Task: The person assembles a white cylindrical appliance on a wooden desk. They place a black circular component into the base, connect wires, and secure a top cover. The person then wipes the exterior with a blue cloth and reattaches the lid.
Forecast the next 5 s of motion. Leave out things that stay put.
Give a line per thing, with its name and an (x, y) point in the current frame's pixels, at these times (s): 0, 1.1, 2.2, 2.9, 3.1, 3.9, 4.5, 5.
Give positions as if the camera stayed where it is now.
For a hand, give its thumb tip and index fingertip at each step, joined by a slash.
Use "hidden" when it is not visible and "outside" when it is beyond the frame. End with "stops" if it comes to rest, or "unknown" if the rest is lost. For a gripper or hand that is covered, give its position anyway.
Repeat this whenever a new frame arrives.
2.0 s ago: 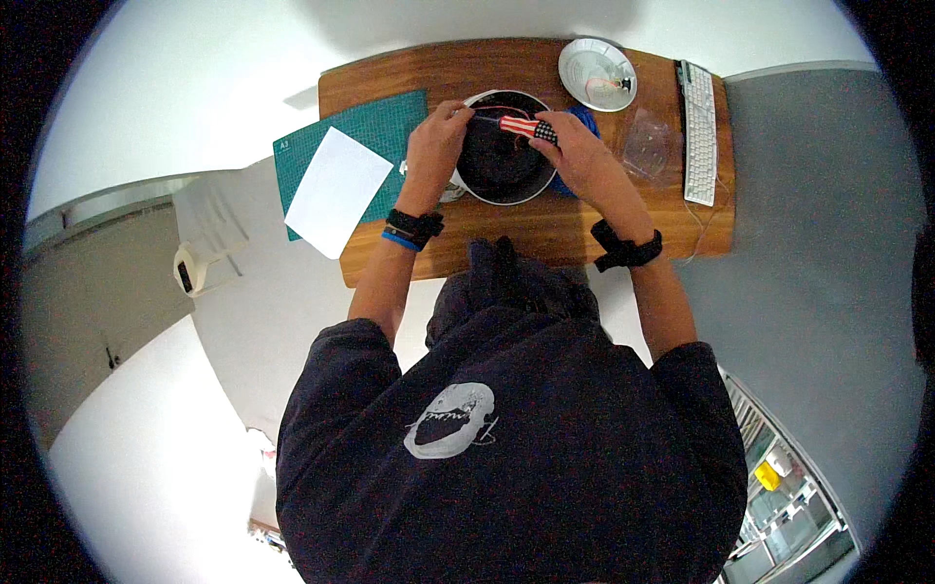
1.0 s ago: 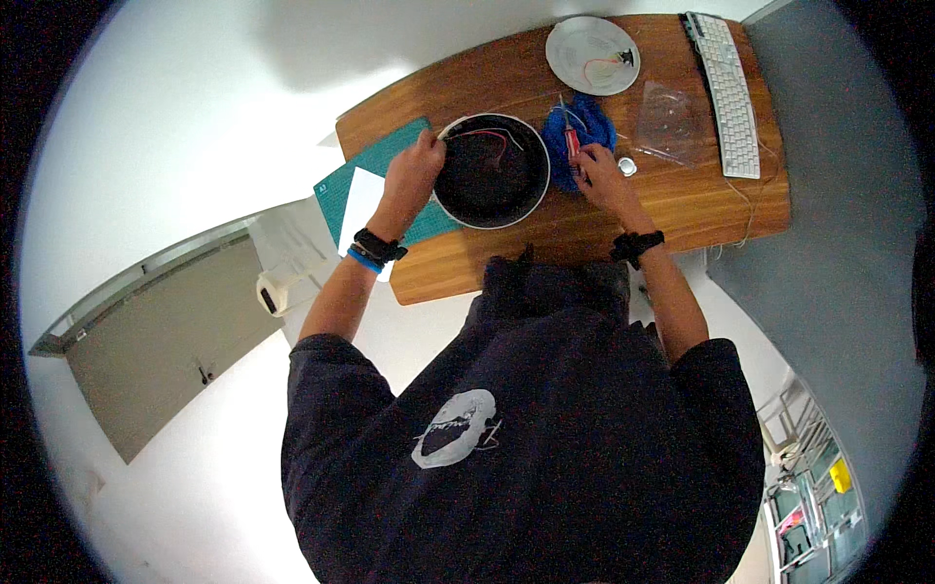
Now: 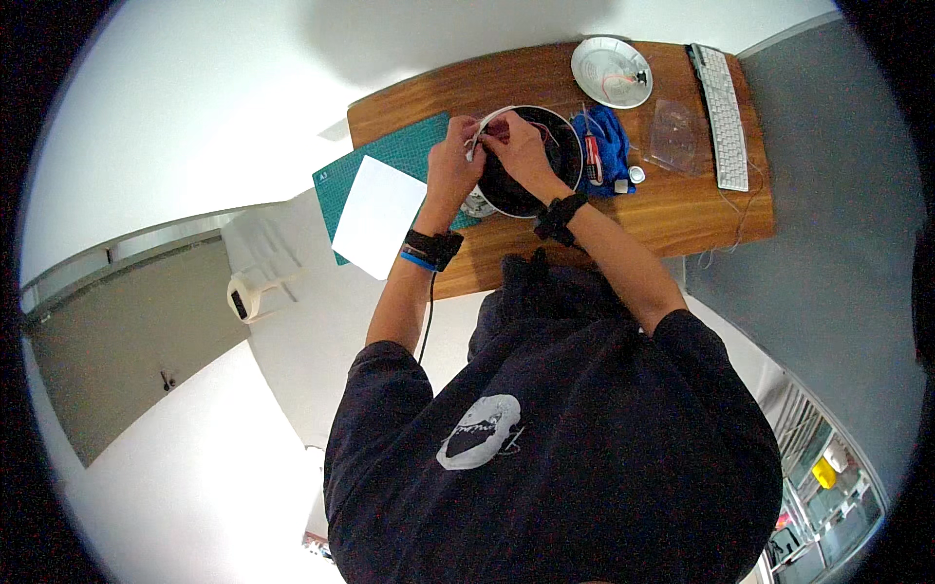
screwdriver with flag-pattern handle: (592, 152) (592, 152) (592, 152) hidden hidden (599, 146) (551, 156) (533, 154)
left hand: (482, 144)/(474, 124) (483, 142)/(473, 122) (501, 163)/(497, 141) (504, 174)/(486, 138) (490, 159)/(472, 146) (494, 129)/(485, 118) (479, 129)/(493, 119) (486, 135)/(488, 120)
right hand: (485, 138)/(492, 127) (494, 135)/(497, 128) (662, 123)/(646, 126) (550, 155)/(545, 132) (548, 166)/(535, 151) (589, 162)/(604, 160) (552, 166)/(556, 153) (536, 165)/(539, 150)

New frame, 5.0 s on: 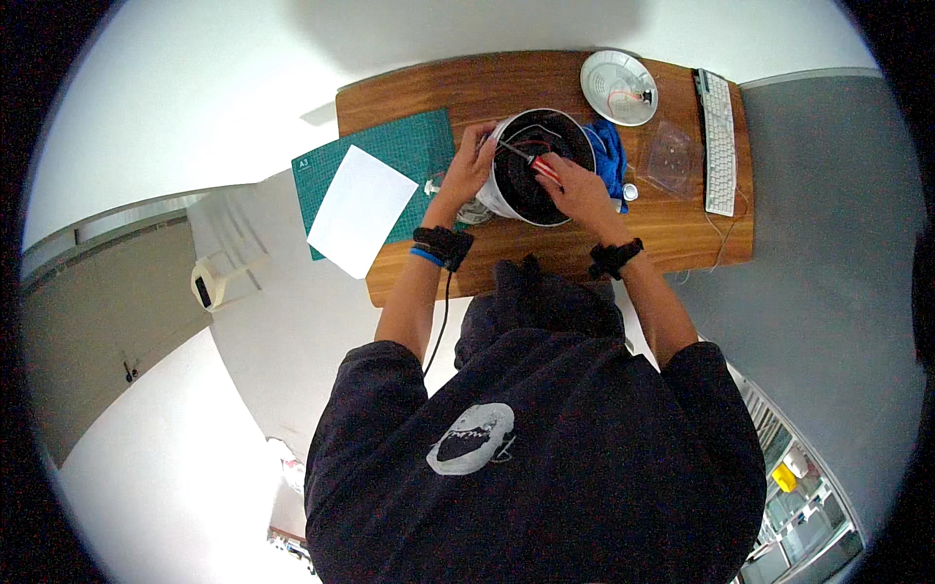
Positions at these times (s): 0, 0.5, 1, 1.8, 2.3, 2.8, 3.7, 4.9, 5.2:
white rice cooker with hinged lid: (538, 166) (539, 169) (535, 167) (535, 167) (535, 167) (524, 163) (517, 165) (540, 115) (540, 115)
screwdriver with flag-pattern handle: (539, 165) (541, 166) (539, 170) (618, 162) (595, 154) stops
white control panel with wires: hidden hidden (481, 125) (356, 133) (537, 159) (613, 179) (630, 124) (608, 74) (608, 74)
round metal heating plate: (472, 209) (472, 209) (472, 209) (472, 209) (472, 209) (472, 209) hidden (481, 187) (471, 198)
left hand: (493, 140)/(495, 124) (493, 138)/(500, 121) (480, 123)/(493, 114) (330, 147)/(322, 121) (522, 149)/(527, 139) (540, 197)/(534, 150) (547, 202)/(529, 144) (477, 176)/(462, 164) (465, 205)/(456, 197)
right hand: (541, 177)/(546, 162) (536, 172)/(539, 163) (535, 178)/(538, 167) (606, 172)/(616, 163) (582, 169)/(569, 161) (618, 193)/(620, 183) (636, 133)/(632, 127) (589, 132)/(577, 145) (605, 139)/(587, 160)

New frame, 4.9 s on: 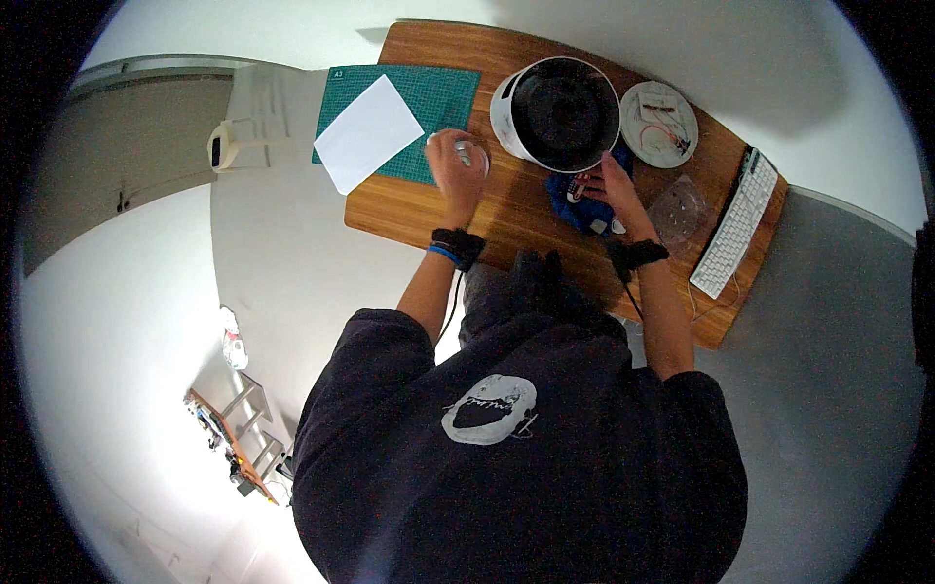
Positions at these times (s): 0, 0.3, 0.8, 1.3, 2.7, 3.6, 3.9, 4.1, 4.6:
white rice cooker with hinged lid: (560, 114) (560, 114) (560, 114) (560, 114) (505, 95) (527, 131) (524, 117) (506, 123) (502, 145)
round metal heating plate: (467, 158) (468, 164) (452, 178) (612, 169) (659, 136) stops
left hand: (472, 146)/(462, 130) (461, 169)/(456, 158) (431, 164)/(435, 164) (611, 155)/(626, 140) (522, 140)/(512, 112) (476, 116)/(477, 123) (470, 93)/(477, 101) (448, 90)/(459, 99) (454, 105)/(453, 94)
right hand: (603, 151)/(588, 159) (617, 165)/(594, 176) (620, 177)/(602, 173) (617, 180)/(612, 160) (542, 148)/(559, 137) (550, 182)/(564, 164) (543, 168)/(559, 157) (532, 149)/(540, 136) (655, 138)/(630, 130)

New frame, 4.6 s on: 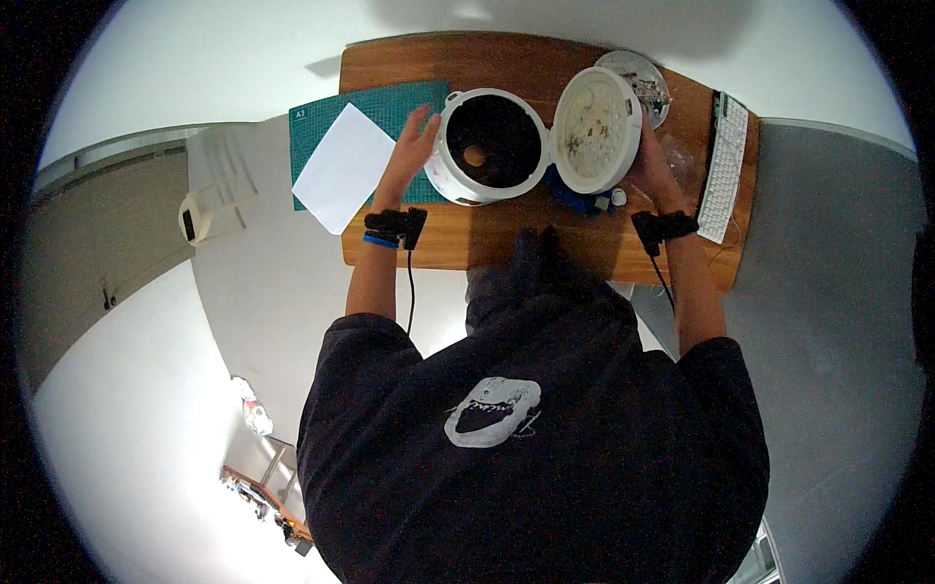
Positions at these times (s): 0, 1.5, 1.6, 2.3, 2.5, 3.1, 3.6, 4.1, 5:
white rice cooker with hinged lid: (492, 146) (510, 138) (509, 133) (544, 83) (541, 80) (588, 134) (485, 80) (518, 112) (540, 129)
left hand: (436, 116)/(429, 105) (539, 205)/(514, 167) (538, 203)/(514, 164) (534, 167)/(534, 159) (527, 173)/(543, 141) (551, 186)/(560, 162) (434, 109)/(451, 97) (456, 128)/(469, 108) (440, 117)/(477, 102)
right hand: (641, 107)/(613, 104) (618, 132)/(605, 127) (622, 134)/(611, 127) (750, 189)/(729, 159) (759, 195)/(736, 163) (691, 109)/(702, 26) (634, 164)/(642, 131) (588, 163)/(586, 136) (516, 163)/(543, 149)

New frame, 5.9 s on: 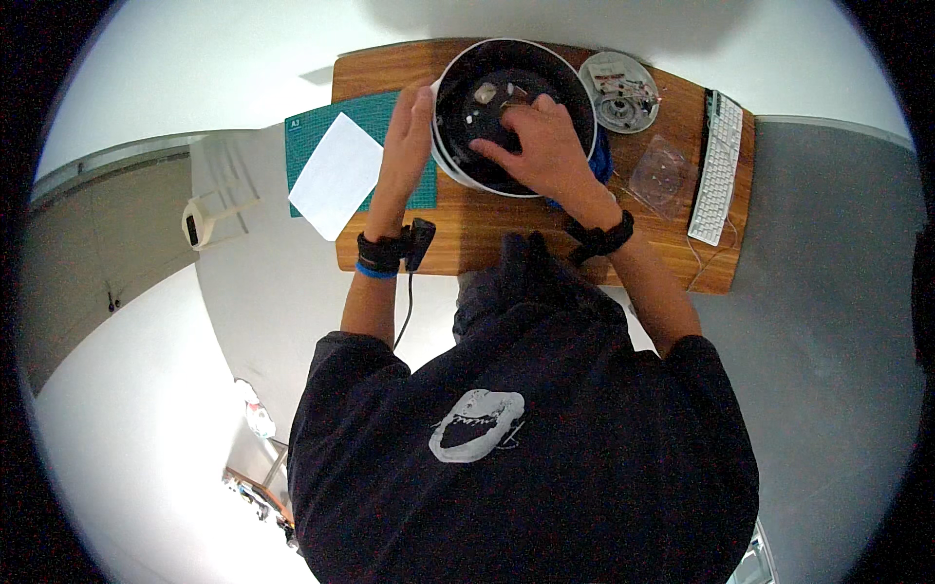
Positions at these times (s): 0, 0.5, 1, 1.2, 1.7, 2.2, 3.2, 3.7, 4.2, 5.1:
white rice cooker with hinged lid: (514, 117) (509, 140) (519, 141) (521, 143) (524, 143) (520, 140) (517, 149) (481, 149) (463, 143) (462, 99)
left hand: (433, 95)/(440, 89) (462, 114)/(461, 97) (472, 105)/(473, 92) (472, 106)/(475, 96) (476, 107)/(481, 95) (475, 103)/(478, 93) (503, 128)/(488, 101) (435, 119)/(435, 110) (416, 153)/(411, 143) (554, 142)/(566, 116)
right hand: (476, 151)/(508, 129) (477, 175)/(499, 147) (476, 173)/(506, 151) (477, 174)/(507, 151) (481, 173)/(510, 151) (482, 171)/(504, 150) (543, 152)/(551, 133) (552, 161)/(550, 157) (557, 190)/(558, 157) (567, 194)/(580, 162)

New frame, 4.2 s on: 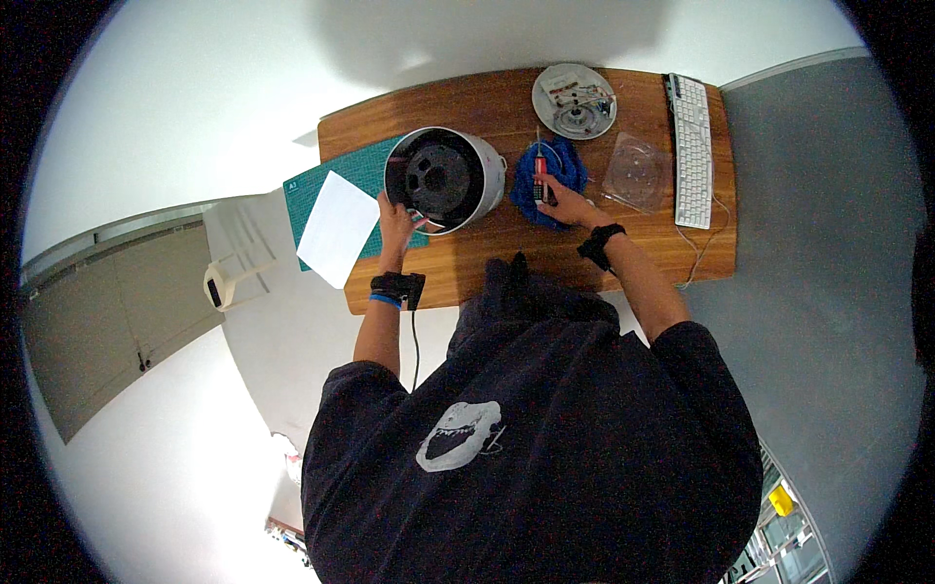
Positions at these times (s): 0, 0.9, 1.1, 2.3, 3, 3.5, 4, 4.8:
white rice cooker with hinged lid: (443, 180) (432, 139) stops
round metal heating plate: (580, 114) (580, 114) (580, 114) (546, 167) (546, 167) (542, 168) (540, 162) hidden
round gray base cover: (574, 101) (574, 101) (574, 101) (537, 151) (529, 144) stops
blue cloth: (551, 181) (551, 182) (573, 183) (618, 185) (572, 194) (572, 194) (572, 194) (535, 150)
left hand: (401, 196)/(396, 187) (516, 162)/(522, 136) (554, 149)/(562, 127) (533, 199)/(532, 173) (532, 193)/(529, 170) (532, 204)/(532, 179) (516, 172)/(509, 160) (529, 160)/(524, 156)
right hand: (539, 208)/(534, 176) (549, 210)/(556, 176) (560, 200)/(569, 174) (637, 174)/(645, 160) (618, 93)/(624, 86) (618, 102)/(621, 101) (605, 175)/(614, 150) (554, 153)/(568, 114)

